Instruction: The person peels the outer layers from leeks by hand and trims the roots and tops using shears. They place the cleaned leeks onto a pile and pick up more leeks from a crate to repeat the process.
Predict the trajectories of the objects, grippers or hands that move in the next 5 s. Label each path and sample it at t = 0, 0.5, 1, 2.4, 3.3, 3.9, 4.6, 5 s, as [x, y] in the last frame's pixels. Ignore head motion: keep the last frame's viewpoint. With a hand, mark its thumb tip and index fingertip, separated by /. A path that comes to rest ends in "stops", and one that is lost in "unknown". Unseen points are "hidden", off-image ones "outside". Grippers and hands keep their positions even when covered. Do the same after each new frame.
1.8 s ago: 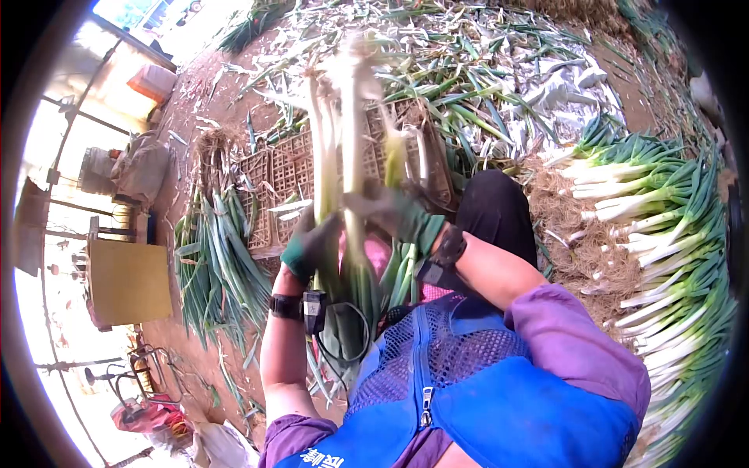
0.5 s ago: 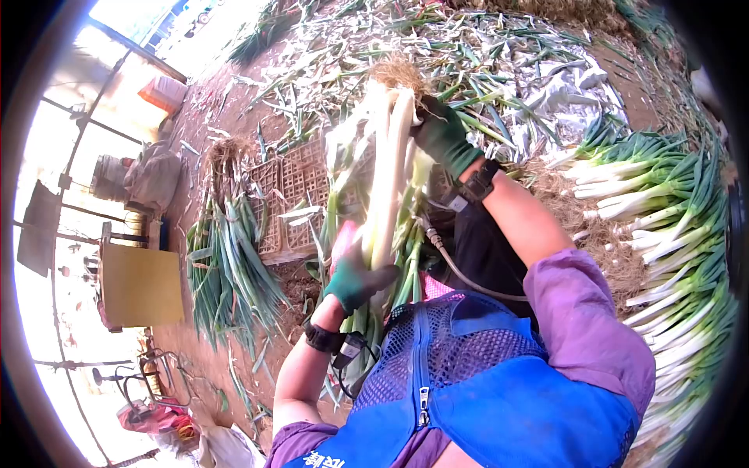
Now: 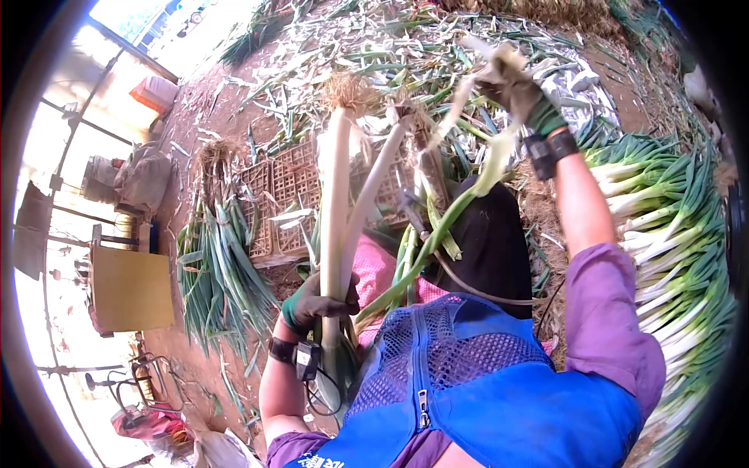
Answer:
bunch of white-stalked leeks: [337, 263] [331, 239] [330, 259] [186, 239] [607, 81] [651, 196] [639, 193] [639, 193]
thin leek: [435, 211] [435, 211] [435, 211] [435, 211] [435, 211] [435, 211] [435, 211] [433, 243]
left hand: [347, 309]/[355, 281] [337, 319]/[354, 282] [338, 296]/[347, 279] [191, 221]/[181, 206] [586, 120]/[625, 90] [420, 237]/[414, 212] [417, 235]/[410, 231] [419, 231]/[414, 235]
right hand: [498, 66]/[491, 67] [409, 128]/[391, 126] [562, 92]/[553, 71] [314, 56]/[288, 7] [610, 154]/[621, 140] [660, 197]/[654, 210] [663, 227]/[672, 243] [644, 223]/[642, 237]

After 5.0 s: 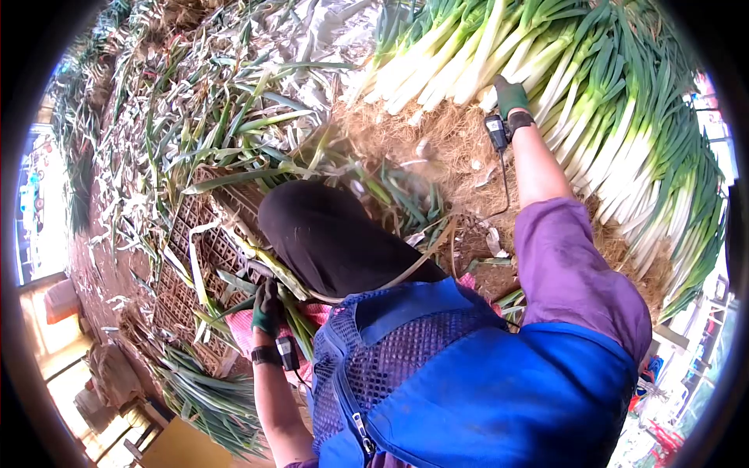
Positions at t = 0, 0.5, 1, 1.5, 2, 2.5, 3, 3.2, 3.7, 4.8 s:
thin leek: [281, 290] [252, 290] [221, 310] [229, 337] [213, 360] [204, 354] [213, 320] [226, 315] [225, 328] [530, 74]
left hand: [271, 281]/[276, 279] [260, 291]/[263, 289] [234, 316]/[237, 306] [250, 334]/[241, 321] [238, 362]/[229, 349] [244, 380]/[221, 370] [247, 362]/[227, 352] [250, 367]/[232, 356] [218, 367]/[204, 349] [237, 307]/[218, 289]
right hand: [495, 74]/[505, 87] [487, 75]/[501, 88] [225, 260]/[211, 255] [219, 263]/[219, 252] [256, 283]/[240, 262] [222, 293]/[206, 261] [167, 94]/[166, 97] [297, 100]/[310, 100] [213, 211]/[197, 191] [520, 91]/[527, 99]

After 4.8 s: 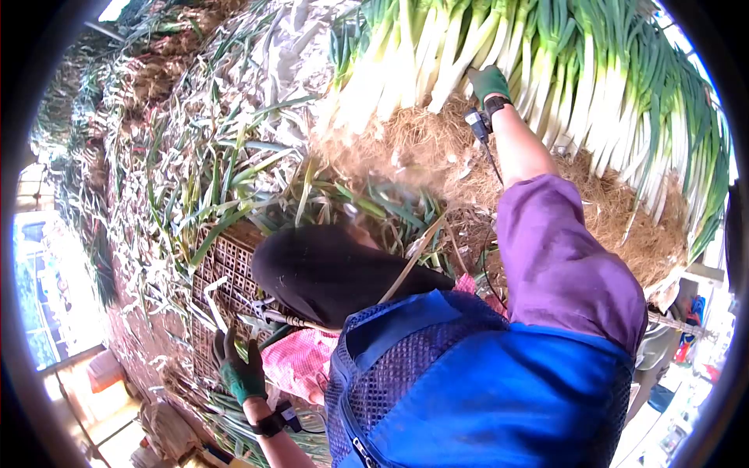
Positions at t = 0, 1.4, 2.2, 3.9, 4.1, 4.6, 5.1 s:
large bundle of unpeeled leeks: [222, 415] [222, 432] [224, 417] [228, 409] [226, 407] stops
left hand: [251, 342]/[231, 331] [239, 451]/[238, 452] [216, 438]/[219, 442] [242, 437]/[243, 435] [245, 436]/[245, 433] [247, 429]/[249, 427] [245, 424]/[246, 422]
right hand: [469, 70]/[481, 74] [221, 362]/[224, 355] [211, 391]/[214, 389] [224, 396]/[224, 400] [221, 395]/[224, 397] [218, 395]/[219, 398] [225, 389]/[222, 394]

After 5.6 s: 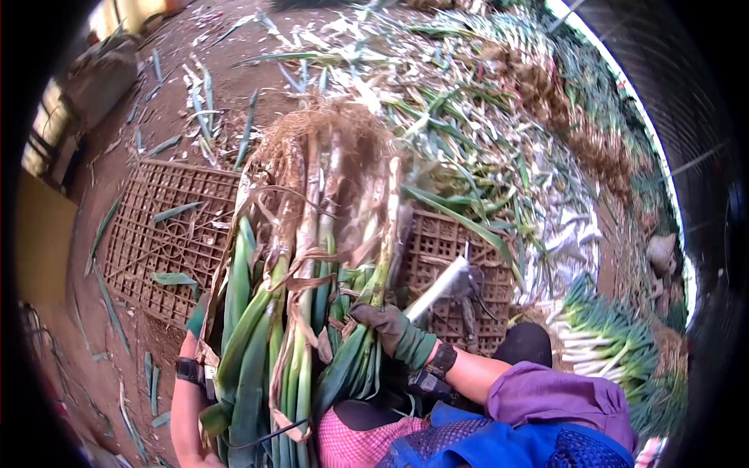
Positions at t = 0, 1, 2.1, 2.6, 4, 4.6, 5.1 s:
metal peeling tool with hose: [467, 307] [480, 350] [476, 330] [508, 380] [505, 381] [468, 380] [514, 415]
large bundle of unpeeled leeks: [304, 292] [313, 294] [318, 332] stops
slender leeks with dark green leaves: hidden hidden [333, 349] [469, 459] [449, 394] [450, 391] [463, 371]
left hand: [219, 315]/[215, 305] [367, 323]/[346, 294] [369, 384]/[369, 365] outside [503, 414]/[498, 407] [476, 427]/[455, 412] [481, 403]/[471, 403]
right hand: [364, 312]/[349, 310] [475, 387]/[487, 361] [480, 365]/[480, 345] [503, 418]/[498, 410] [515, 407]/[512, 372] [466, 404]/[485, 367] [517, 441]/[515, 416]

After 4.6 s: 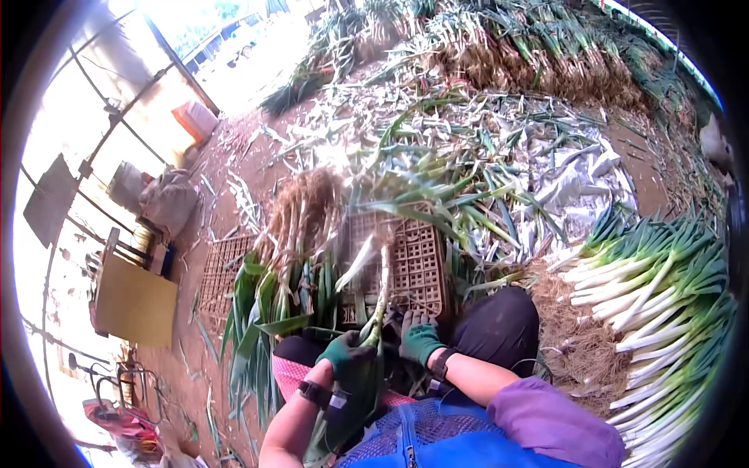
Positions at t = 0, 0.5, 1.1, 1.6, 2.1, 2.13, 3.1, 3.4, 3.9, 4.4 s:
metal peeling tool with hose: [396, 321] [404, 337] [411, 345] [402, 294] [397, 287] [396, 287] [394, 279] [403, 308] [413, 328] [410, 360]
slender leeks with dark green leaves: [374, 328] [384, 310] [381, 324] [383, 331] [381, 327] [380, 328] [384, 333] stops
thick leek with dry brown leaf: hidden hidden hidden hidden hidden hidden [271, 290] [230, 286] [201, 286] [355, 327]
left hand: [373, 348]/[366, 339] [375, 326]/[376, 330] [368, 322]/[353, 306] [381, 338]/[382, 347] [374, 342]/[376, 348] [374, 342]/[377, 348] [272, 293]/[266, 290] [228, 300]/[223, 284] [209, 281]/[216, 264] [364, 333]/[356, 325]
right hand: [399, 343]/[414, 309] [413, 368]/[417, 344] [418, 377]/[425, 355] [397, 316]/[411, 305] [396, 311]/[404, 298] [395, 311]/[403, 298] [393, 302]/[404, 277] [404, 332]/[415, 303] [410, 353]/[420, 332] [420, 396]/[422, 371]

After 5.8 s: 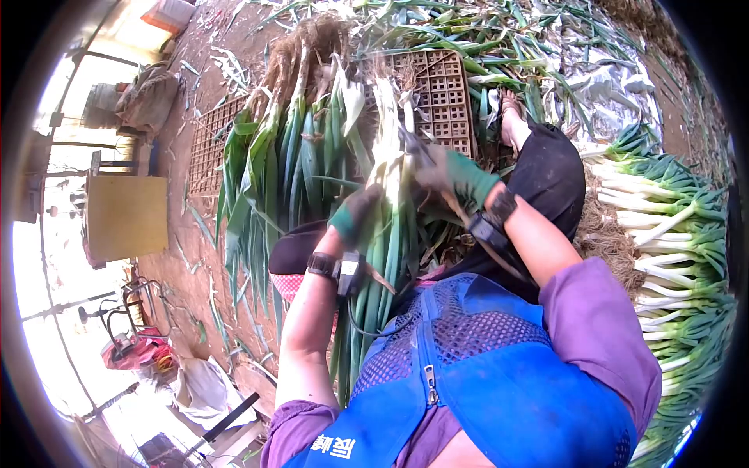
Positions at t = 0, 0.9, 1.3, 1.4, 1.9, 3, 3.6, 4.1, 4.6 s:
metal peeling tool with hose: [418, 152] [442, 172] [448, 162] [446, 165] [445, 162] [413, 204] [394, 144] [405, 160] [404, 138]
thick leek with broad leaves: hidden hidden [266, 138] [268, 129] [260, 147] [360, 164] [346, 162] [355, 159] [345, 178]
left hand: [384, 198]/[386, 194] [398, 209]/[389, 184] [302, 140]/[296, 130] [278, 135]/[259, 126] [270, 161]/[262, 156] [361, 175]/[352, 167] [329, 170]/[332, 165] [374, 180]/[358, 159] [375, 205]/[374, 183]
right hand: [420, 174]/[422, 164] [449, 210]/[449, 185] [448, 191]/[461, 172] [447, 193]/[462, 170] [444, 190]/[465, 163] [429, 239]/[433, 225] [396, 171]/[404, 171] [406, 187]/[416, 179] [404, 164]/[413, 166]

